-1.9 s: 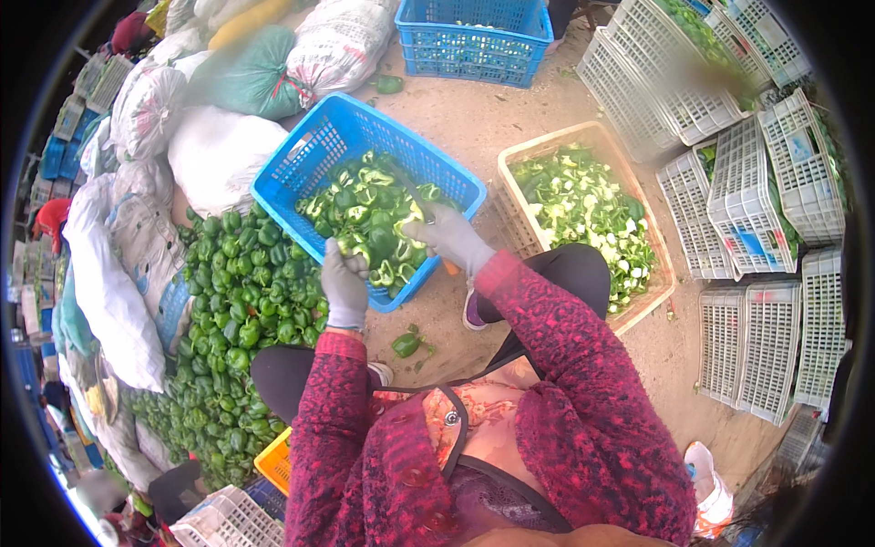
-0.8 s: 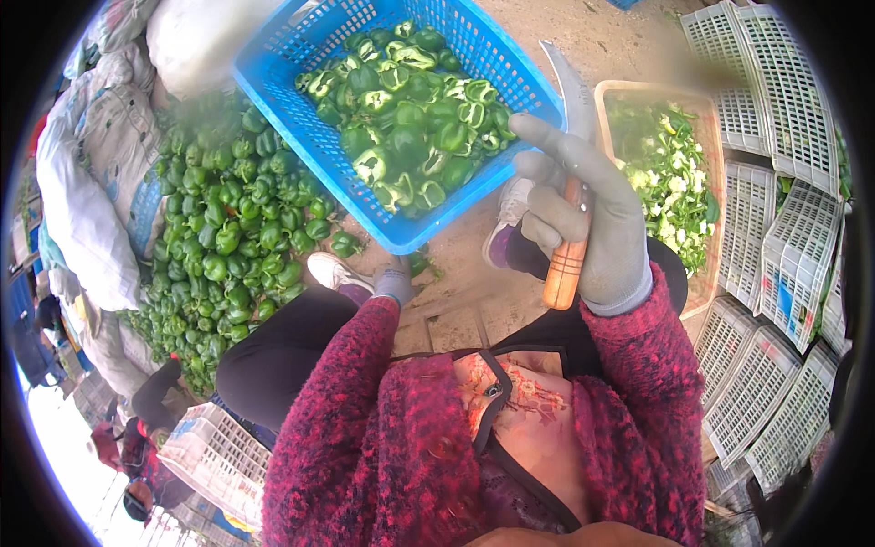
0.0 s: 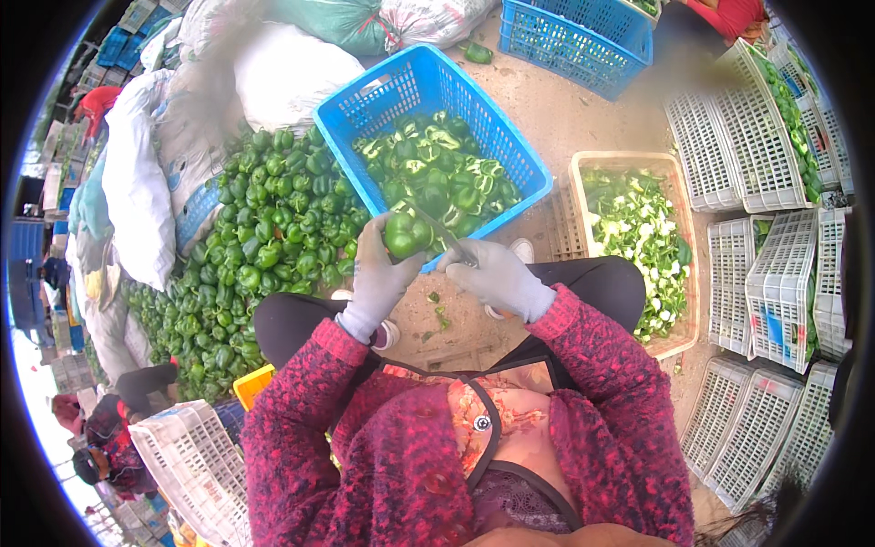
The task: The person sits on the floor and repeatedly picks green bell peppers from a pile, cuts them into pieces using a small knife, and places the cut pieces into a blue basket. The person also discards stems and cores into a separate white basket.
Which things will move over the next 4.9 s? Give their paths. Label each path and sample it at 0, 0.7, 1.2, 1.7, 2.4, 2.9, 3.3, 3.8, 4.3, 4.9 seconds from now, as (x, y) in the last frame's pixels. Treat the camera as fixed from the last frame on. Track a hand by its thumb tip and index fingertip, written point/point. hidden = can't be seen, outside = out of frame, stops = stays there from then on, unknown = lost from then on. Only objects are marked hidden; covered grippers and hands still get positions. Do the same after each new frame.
curved knife with wooden handle: (446, 239) (423, 188) (423, 192) (443, 204) (452, 185) (671, 181) (650, 201) (460, 240) (413, 233) (436, 220)
green bell pepper: (406, 234) (392, 167) (400, 164) (410, 169) (430, 186) hidden hidden hidden hidden hidden
green bell pepper: (368, 284) (368, 284) (368, 284) (368, 284) (368, 284) (368, 284) (368, 284) (366, 276) (383, 213) (415, 198)
left hand: (423, 257)/(399, 223) (405, 184)/(379, 149) (400, 171)/(386, 148) (402, 170)/(397, 152) (431, 192)/(431, 171) (322, 152)/(328, 151) (367, 290)/(367, 303) (362, 274)/(359, 273) (393, 232)/(382, 202) (410, 207)/(403, 189)
right hand: (449, 266)/(444, 264) (423, 198)/(422, 201) (422, 198)/(423, 200) (431, 199)/(427, 203) (431, 188)/(446, 185) (657, 185)/(656, 194) (639, 200)/(623, 182) (443, 247)/(443, 251) (418, 241)/(420, 234) (432, 229)/(439, 226)

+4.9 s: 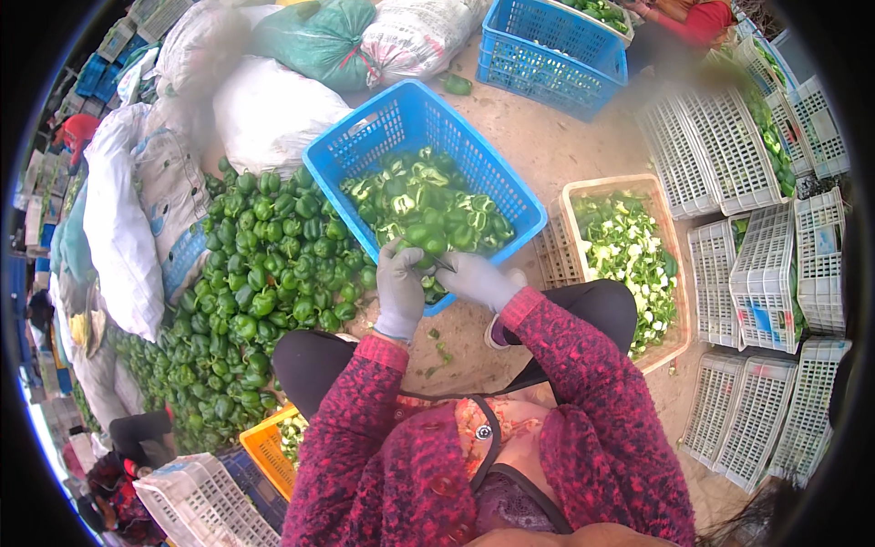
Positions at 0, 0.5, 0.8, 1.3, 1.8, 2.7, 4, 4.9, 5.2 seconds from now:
curved knife with wooden handle: (440, 264) (482, 230) (503, 224) (469, 240) (464, 255) (697, 279) (670, 375) (726, 318) (490, 226)
green bell pepper: (424, 246) (449, 251) (427, 235) (447, 242) (446, 256) hidden hidden hidden hidden
red-orange bell pepper: (387, 283) (387, 283) (387, 283) (387, 283) (387, 283) (387, 283) (607, 306) hidden hidden
left hand: (417, 254)/(406, 235) (439, 260)/(438, 233) (430, 239)/(425, 219) (454, 252)/(438, 231) (456, 253)/(449, 247) (337, 295)/(333, 297) (644, 374)/(677, 317) (325, 290)/(323, 291) (336, 275)/(323, 271)
right hand: (438, 273)/(443, 269) (463, 237)/(461, 227) (488, 210)/(481, 213) (457, 255)/(465, 222) (453, 263)/(463, 253) (693, 261)/(691, 261) (678, 396)/(674, 327) (735, 314)/(726, 289) (495, 252)/(485, 244)

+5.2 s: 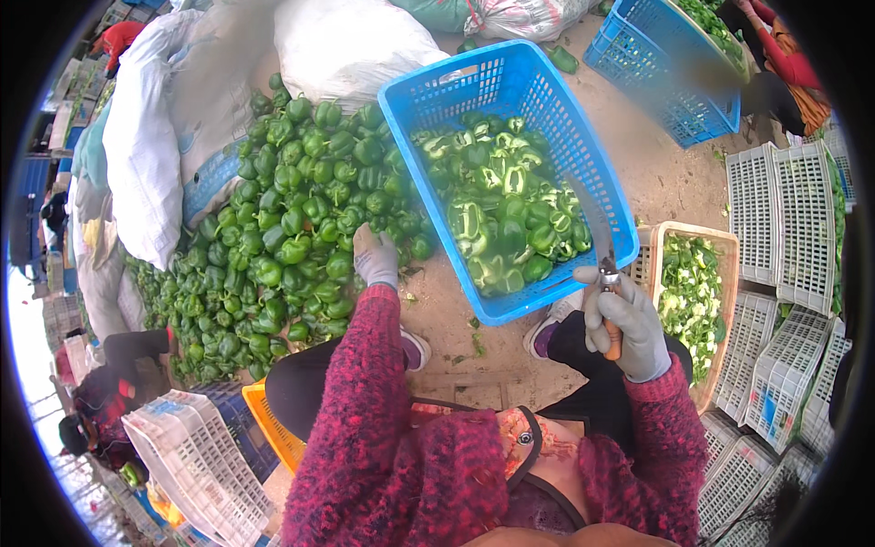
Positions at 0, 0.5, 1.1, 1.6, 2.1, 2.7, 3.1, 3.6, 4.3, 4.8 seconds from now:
curved knife with wooden handle: (606, 267) (567, 269) (569, 295) (549, 285) (538, 271) (547, 268) (586, 258) (609, 233) (588, 260) (747, 336)
green bell pepper: hidden (378, 197) (542, 294) (525, 258) (525, 259) (525, 251) (550, 259) (516, 254) (541, 274) hidden
left hand: (385, 235)/(371, 227) (387, 204)/(377, 187) (528, 298)/(543, 260) (505, 247)/(527, 223) (516, 238)/(526, 224) (509, 241)/(523, 228) (520, 269)/(535, 236) (506, 253)/(523, 220) (525, 247)/(546, 246) (372, 197)/(361, 192)
right hand: (605, 303)/(590, 281) (561, 298)/(549, 282) (542, 314)/(549, 253) (554, 299)/(550, 278) (534, 289)/(538, 277) (546, 263)/(533, 273) (569, 262)/(563, 240) (593, 225)/(595, 212) (573, 260)/(557, 253) (743, 324)/(742, 320)

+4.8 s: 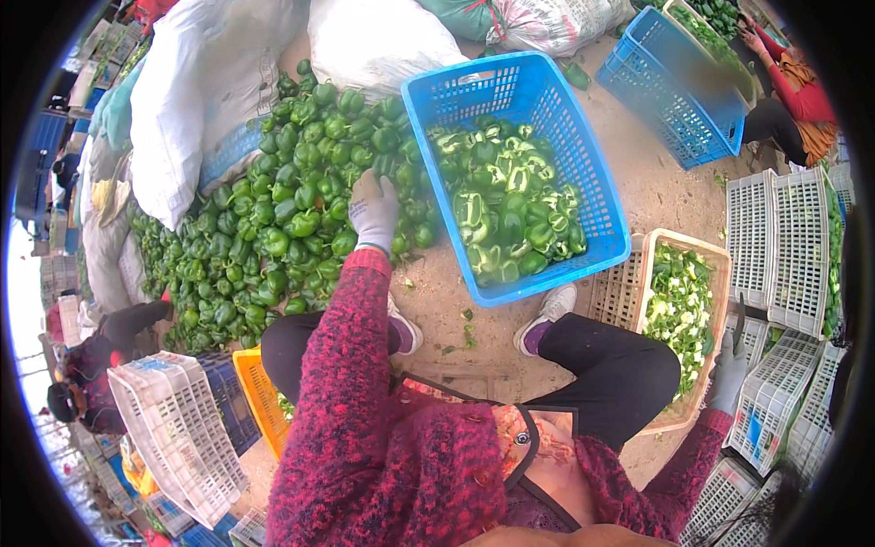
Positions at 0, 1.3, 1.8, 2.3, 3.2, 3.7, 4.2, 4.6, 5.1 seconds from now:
curved knife with wooden handle: (734, 345) (536, 264) (527, 244) (571, 238) (577, 256) (591, 234) (602, 286) (450, 339) (447, 300)
green bell pepper: (375, 178) (513, 228) (503, 224) (509, 233) (552, 249) (545, 272) hidden hidden hidden
left hand: (385, 178)/(375, 173) (529, 245)/(499, 195) (508, 222)/(498, 200) (507, 205)/(527, 207) (540, 237)/(546, 267) (548, 242)/(552, 284) (446, 215)/(449, 205) (384, 212)/(361, 213) (379, 197)/(362, 206)
right hand: (730, 331)/(729, 329) (532, 274)/(535, 269) (521, 247)/(519, 249) (550, 229)/(548, 215) (572, 243)/(567, 202) (576, 215)/(572, 219) (604, 272)/(581, 252) (470, 330)/(449, 275) (455, 310)/(458, 275)

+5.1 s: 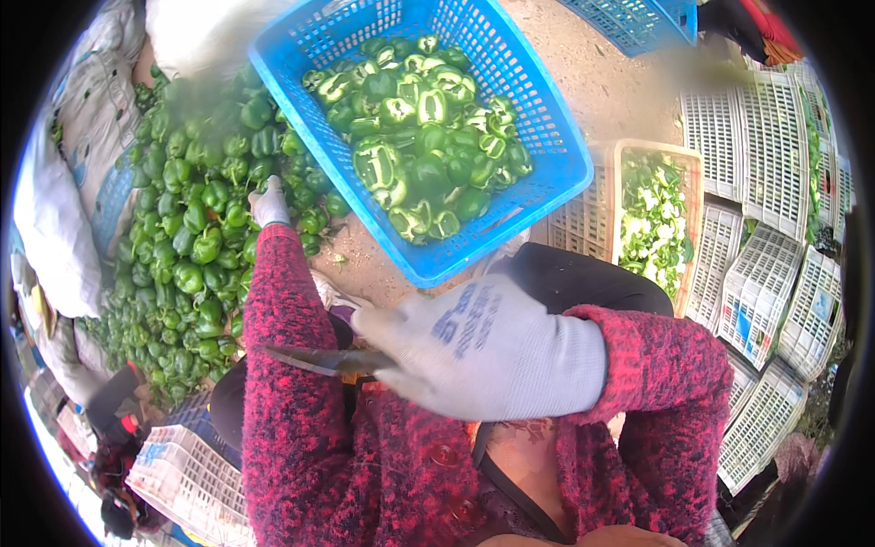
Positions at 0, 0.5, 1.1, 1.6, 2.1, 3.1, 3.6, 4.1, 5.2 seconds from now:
curved knife with wooden handle: (376, 362) (406, 257) (449, 231) (489, 230) (504, 206) (728, 286) (559, 239) (439, 265) (531, 207)
green bell pepper: (262, 178) (352, 214) (415, 222) (427, 186) (472, 200) hidden hidden hidden hidden
green bell pepper: hidden hidden hidden hidden hidden hidden (327, 204) (389, 229) (463, 193)
left hand: (275, 176)/(262, 191) (342, 252)/(317, 194) (427, 235)/(397, 197) (406, 200)/(408, 162) (457, 212)/(459, 170) (298, 222)/(289, 223) (341, 204)/(316, 203) (413, 268)/(372, 208) (446, 204)/(437, 165)
right hand: (390, 371)/(378, 320) (411, 275)/(408, 250) (451, 246)/(454, 234) (471, 208)/(456, 220) (466, 205)/(464, 183) (732, 269)/(725, 249) (543, 254)/(528, 244) (442, 278)/(444, 262) (491, 234)/(506, 169)

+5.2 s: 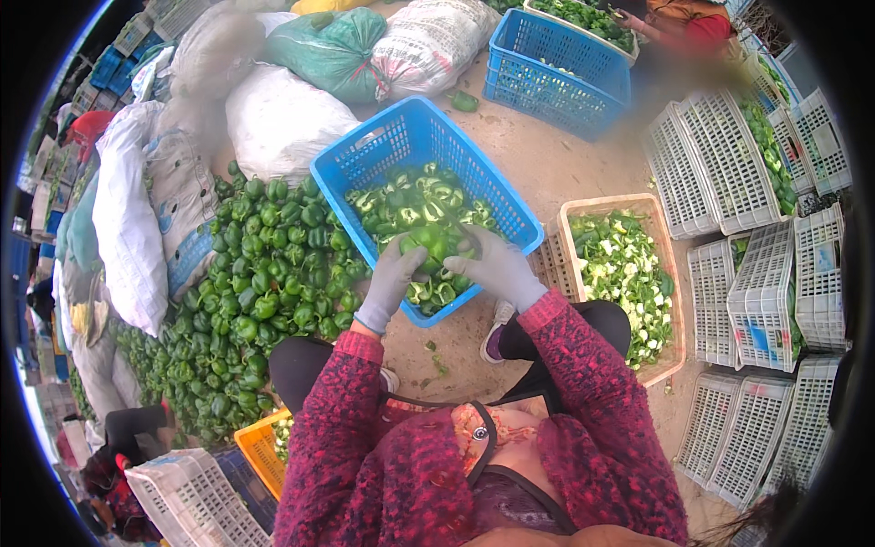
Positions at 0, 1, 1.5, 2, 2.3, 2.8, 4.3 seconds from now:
curved knife with wooden handle: (474, 248) (484, 241) (480, 240) (580, 220) (700, 277) (529, 251) (439, 231)
green bell pepper: (433, 246) (455, 240) (456, 240) (548, 220) hidden hidden hidden
green bell pepper: hidden hidden hidden hidden hidden (340, 280) (409, 235)
left hand: (424, 253)/(422, 236) (459, 242)/(458, 229) (450, 249)/(442, 255) (389, 230)/(403, 230) (309, 289)/(303, 295) (351, 281)/(346, 288) (410, 254)/(409, 228)
right hand: (447, 263)/(459, 229) (461, 240)/(450, 223) (453, 246)/(452, 232) (558, 222)/(553, 209) (687, 261)/(690, 234) (521, 242)/(504, 247) (418, 243)/(423, 216)

